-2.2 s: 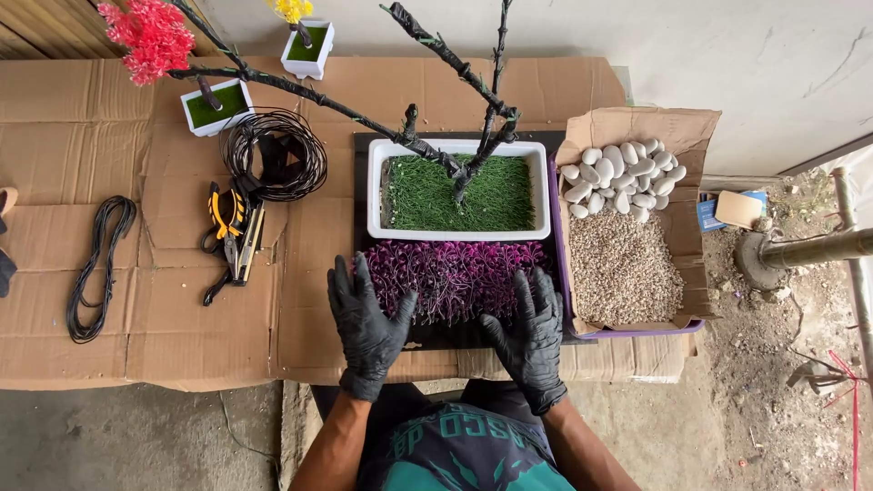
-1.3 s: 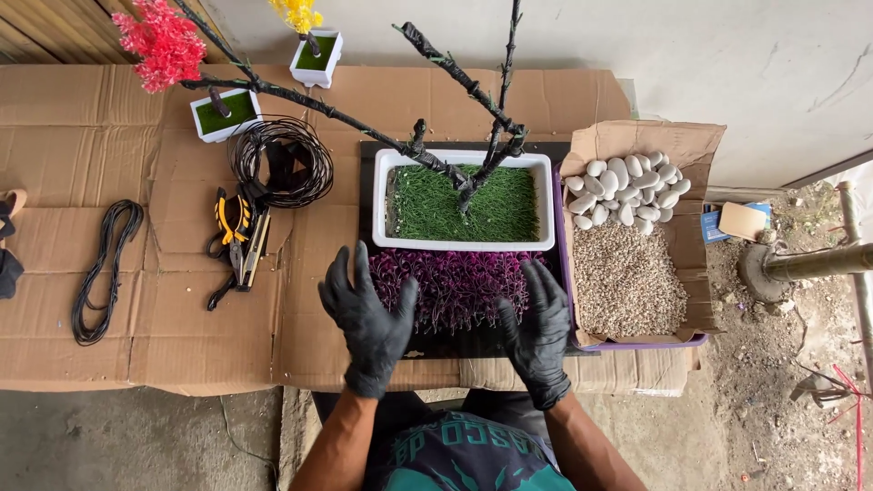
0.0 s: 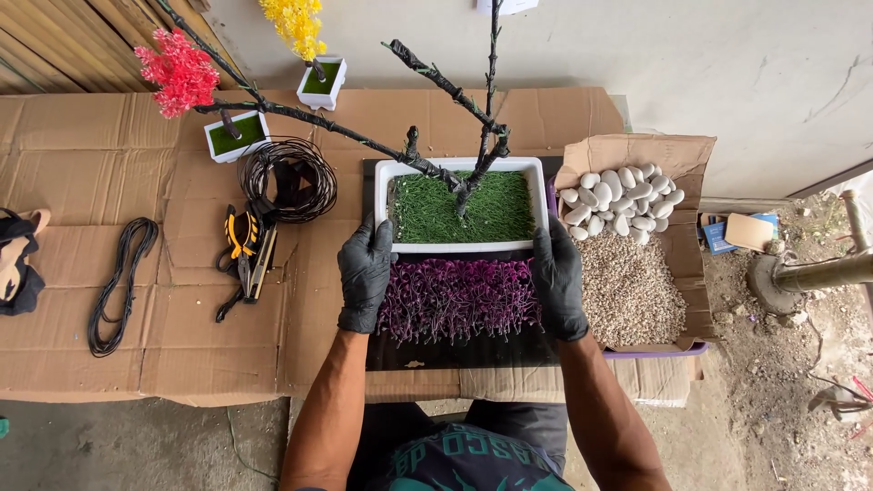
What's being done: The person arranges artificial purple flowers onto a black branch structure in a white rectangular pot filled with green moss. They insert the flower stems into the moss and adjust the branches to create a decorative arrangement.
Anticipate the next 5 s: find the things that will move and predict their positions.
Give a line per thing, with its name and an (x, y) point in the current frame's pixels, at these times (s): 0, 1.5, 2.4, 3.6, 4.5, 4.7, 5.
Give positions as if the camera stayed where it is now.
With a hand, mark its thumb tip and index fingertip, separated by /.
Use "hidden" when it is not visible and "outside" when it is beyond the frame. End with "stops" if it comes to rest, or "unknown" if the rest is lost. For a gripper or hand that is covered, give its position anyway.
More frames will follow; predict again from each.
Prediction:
left hand: (391, 220)/(379, 208) (420, 220)/(396, 215) (416, 203)/(397, 208) (412, 204)/(401, 194) (408, 203)/(406, 200) (411, 210)/(399, 210) (411, 223)/(402, 207)
right hand: (542, 225)/(541, 211) (496, 218)/(518, 208) (515, 199)/(518, 199) (500, 197)/(503, 187) (499, 197)/(503, 188) (501, 209)/(505, 200) (497, 231)/(502, 215)

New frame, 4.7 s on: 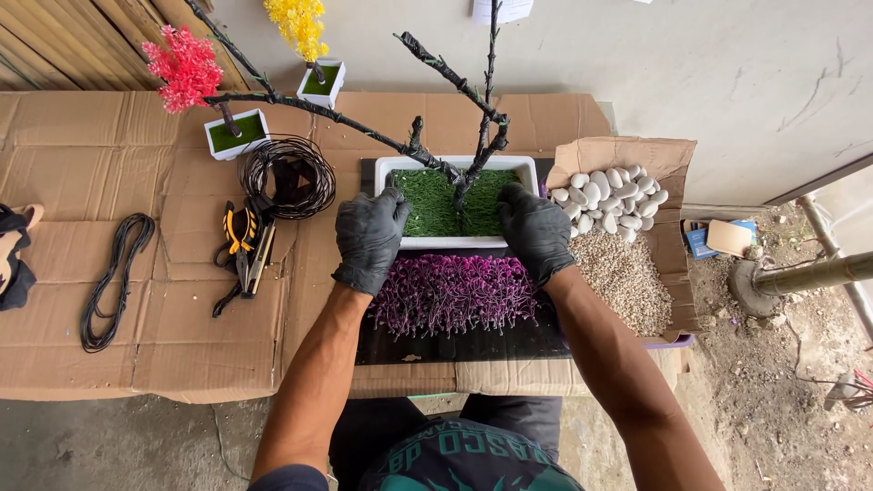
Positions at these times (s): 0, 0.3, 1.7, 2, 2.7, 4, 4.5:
left hand: (409, 203)/(397, 203) (408, 217)/(400, 202) (455, 221)/(449, 188) (450, 227)/(449, 196) (445, 200)/(437, 196) (421, 198)/(423, 177) (411, 193)/(382, 184)
right hand: (495, 205)/(499, 197) (492, 224)/(496, 209) (441, 213)/(444, 195) (459, 219)/(461, 191) (464, 207)/(464, 194) (507, 191)/(504, 171) (506, 190)/(521, 187)

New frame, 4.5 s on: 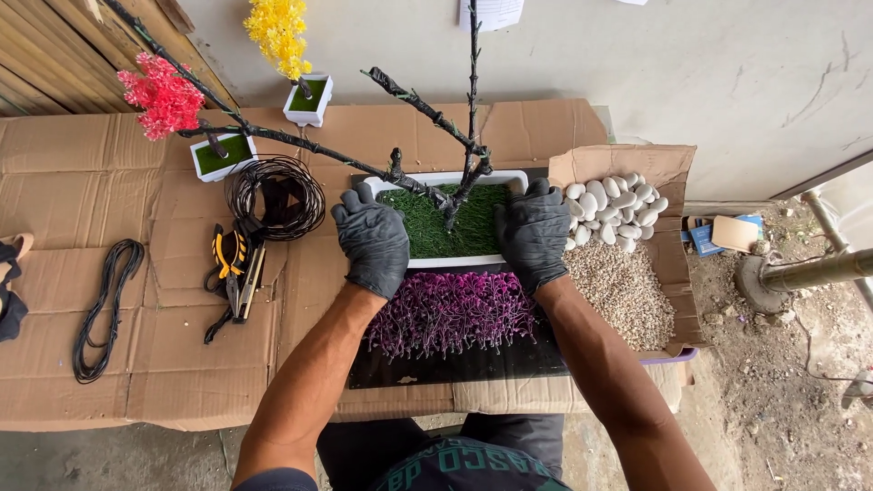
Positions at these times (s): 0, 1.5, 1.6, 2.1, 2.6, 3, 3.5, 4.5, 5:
left hand: (401, 213)/(371, 205) (394, 212)/(373, 200) (418, 214)/(399, 207) (449, 237)/(433, 223) (449, 232)/(429, 221) (449, 228)/(435, 219) (446, 232)/(438, 223) (375, 220)/(382, 216) (388, 224)/(394, 204)
right hand: (497, 210)/(513, 207) (500, 209)/(509, 209) (502, 207)/(507, 206) (457, 226)/(459, 194) (460, 219)/(462, 197) (463, 215)/(459, 205) (454, 227)/(448, 216) (494, 225)/(501, 217) (490, 223)/(497, 212)

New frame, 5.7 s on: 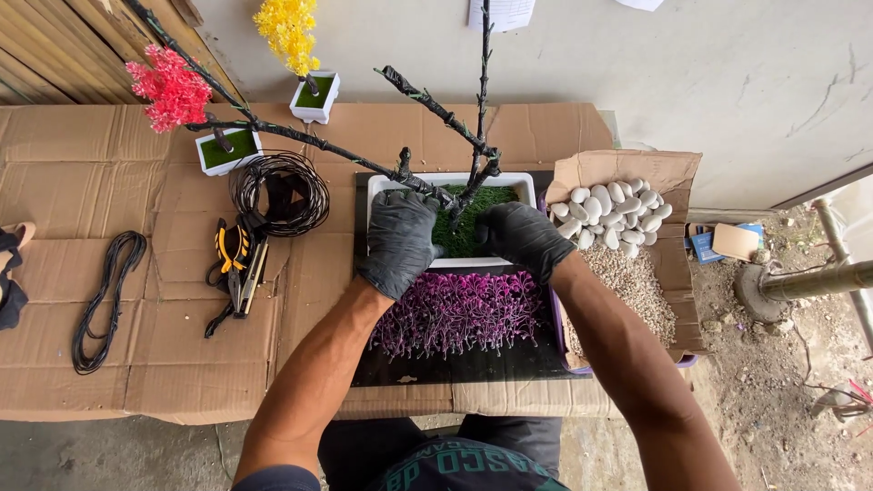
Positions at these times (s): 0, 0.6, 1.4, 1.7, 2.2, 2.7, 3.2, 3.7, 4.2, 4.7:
left hand: (442, 250)/(431, 207) (454, 242)/(438, 210) (456, 245)/(440, 199) (451, 253)/(439, 206) (451, 238)/(447, 213) (438, 249)/(437, 214) (406, 235)/(404, 211) (402, 213)/(406, 209) (367, 273)/(360, 246) (371, 362)/(360, 356)
right hand: (472, 247)/(481, 236) (452, 237)/(452, 202) (430, 235)/(454, 188) (430, 239)/(450, 188) (449, 236)/(449, 219) (469, 238)/(472, 222) (502, 230)/(495, 216) (501, 221)/(502, 212) (525, 278)/(520, 264) (472, 408)/(470, 398)

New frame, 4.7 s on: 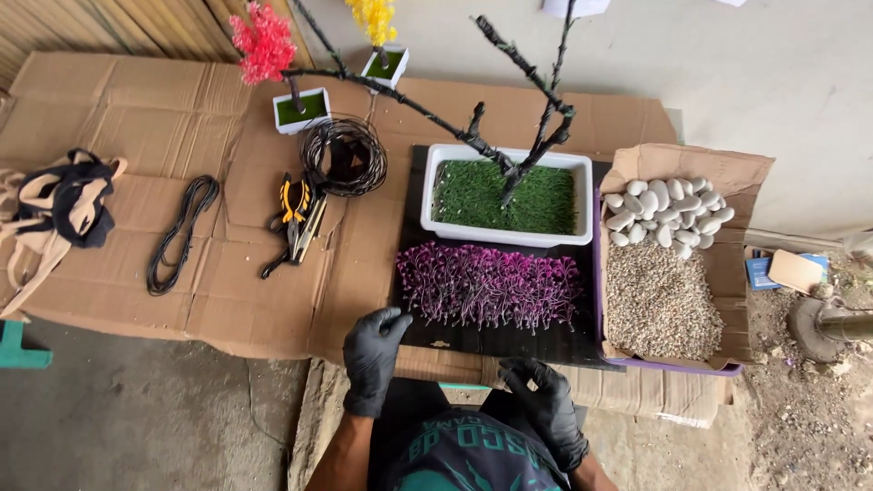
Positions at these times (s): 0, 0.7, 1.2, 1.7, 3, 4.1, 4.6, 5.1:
purple artificial flower sprig: hidden hidden hidden hidden (423, 302) (448, 299) (445, 309) (426, 302)
left hand: (410, 318)/(400, 311) (409, 306)/(410, 311) (443, 315)/(431, 312) (409, 308)/(407, 295) (437, 298)/(433, 298) (470, 310)/(472, 298) (464, 378)/(463, 365) (448, 369)/(452, 365)
right hand: (502, 374)/(502, 365) (494, 375)/(491, 362) (509, 369)/(506, 358) (466, 346)/(461, 337) (448, 311)/(445, 301) (469, 314)/(469, 316) (477, 333)/(476, 328) (484, 343)/(484, 343)

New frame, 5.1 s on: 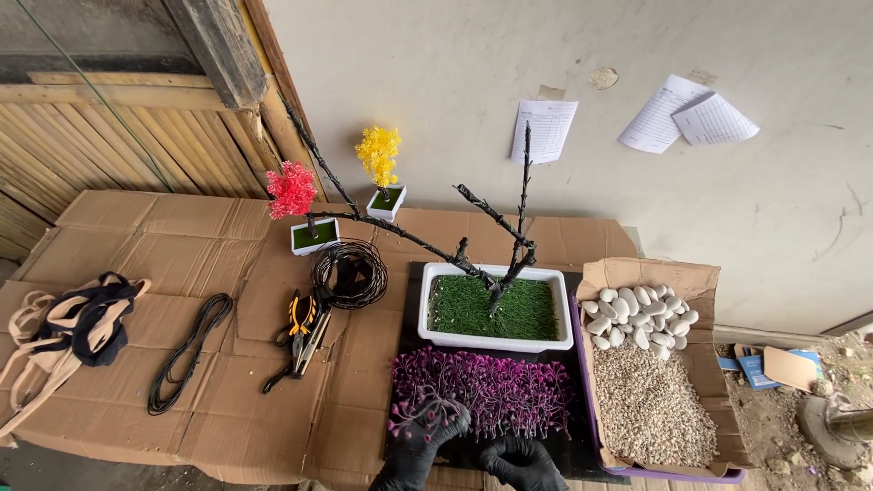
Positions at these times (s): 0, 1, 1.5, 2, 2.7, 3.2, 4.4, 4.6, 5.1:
purple artificial flower sprig: (427, 413) (396, 193) (393, 198) (402, 199) (406, 200) (400, 212) stops
left hand: (450, 485)/(454, 481) (443, 187)/(448, 179) (432, 201)/(452, 182) (438, 192)/(423, 172) (455, 196)/(450, 180) (441, 250)/(430, 227) (455, 418)/(449, 419) (448, 408)/(445, 405) (465, 408)/(467, 400)
right hand: (485, 457)/(485, 457) (477, 210)/(474, 194) (477, 208)/(471, 198) (477, 209)/(470, 201) (475, 206)/(474, 194) (527, 301)/(548, 273) (457, 436)/(463, 431) (462, 429)/(469, 429) (485, 420)/(483, 425)

